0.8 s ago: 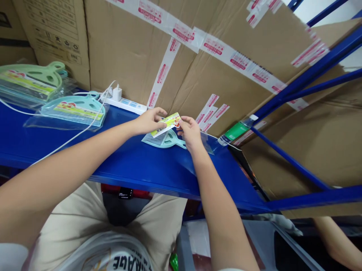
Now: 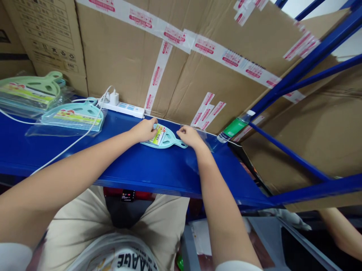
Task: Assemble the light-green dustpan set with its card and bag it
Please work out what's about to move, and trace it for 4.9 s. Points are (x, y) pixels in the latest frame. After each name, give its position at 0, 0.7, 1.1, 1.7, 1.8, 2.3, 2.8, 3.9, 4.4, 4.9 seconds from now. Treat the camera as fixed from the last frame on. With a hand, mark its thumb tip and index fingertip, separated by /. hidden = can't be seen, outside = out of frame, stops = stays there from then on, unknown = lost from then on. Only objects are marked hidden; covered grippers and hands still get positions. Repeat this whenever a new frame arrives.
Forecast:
light-green dustpan and brush set: (163, 138) (162, 140) (162, 138) (163, 137) (161, 136) (160, 138) (160, 137) (159, 128) (158, 126) (159, 131)
yellow label card: (158, 135) (158, 137) (157, 136) (159, 135) (157, 135) (158, 135) (157, 135) (158, 128) (156, 125) (156, 129)
clear plastic bag: (203, 142) (190, 135) (190, 134) (186, 137) (183, 137) (180, 137) (186, 138) (175, 133) (168, 131) (173, 139)
left hand: (155, 131)/(158, 125) (156, 127)/(156, 127) (151, 127)/(149, 125) (149, 128)/(146, 127) (149, 128)/(146, 127) (150, 129)/(147, 130) (149, 130)/(148, 134) (148, 123)/(150, 120) (147, 120)/(149, 117) (148, 126)/(150, 122)
right hand: (176, 133)/(176, 135) (191, 132)/(194, 135) (189, 137)/(190, 136) (194, 144)/(193, 140) (192, 145)/(190, 141) (185, 144)/(183, 141) (178, 145)/(176, 141) (178, 138)/(174, 125) (170, 136)/(167, 123) (186, 139)/(183, 141)

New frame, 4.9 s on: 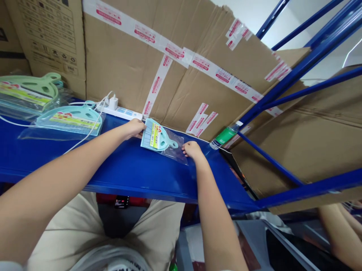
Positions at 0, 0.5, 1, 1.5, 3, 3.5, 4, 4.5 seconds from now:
light-green dustpan and brush set: (157, 137) (159, 134) (159, 132) (160, 133) (192, 153) (194, 147) (201, 143) (202, 147)
yellow label card: (155, 135) (157, 133) (157, 131) (158, 132) (192, 153) (189, 147) (196, 141) (202, 146)
clear plastic bag: (173, 146) (169, 141) (168, 139) (167, 139) (189, 155) (190, 148) (198, 143) (200, 147)
left hand: (147, 132)/(150, 128) (147, 130)/(151, 127) (146, 127)/(150, 124) (146, 126)/(148, 124) (144, 134)/(145, 135) (147, 137)/(147, 137) stops
right hand: (183, 145)/(180, 147) (181, 143)/(181, 138) (179, 141)/(181, 137) (180, 141)/(181, 137) (203, 144)/(204, 142) (187, 157)/(185, 157) (198, 149)/(195, 146) (182, 150)/(181, 148)

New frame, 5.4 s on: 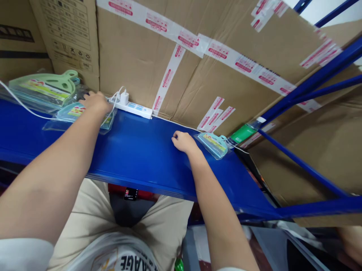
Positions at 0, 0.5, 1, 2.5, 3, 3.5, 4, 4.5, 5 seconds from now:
light-green dustpan and brush set: (79, 114) (76, 112) (72, 110) (163, 142) (159, 138) (159, 138) (159, 138) (160, 138) (165, 137)
yellow label card: (78, 111) (72, 110) (66, 109) hidden (151, 136) (151, 136) (151, 136) (151, 136) (149, 133)
clear plastic bag: (63, 123) (58, 122) (51, 121) (153, 145) (154, 141) stops
right hand: (172, 139)/(171, 139) (173, 139)/(172, 138) (173, 139)/(172, 138) (130, 199)/(132, 205) unknown

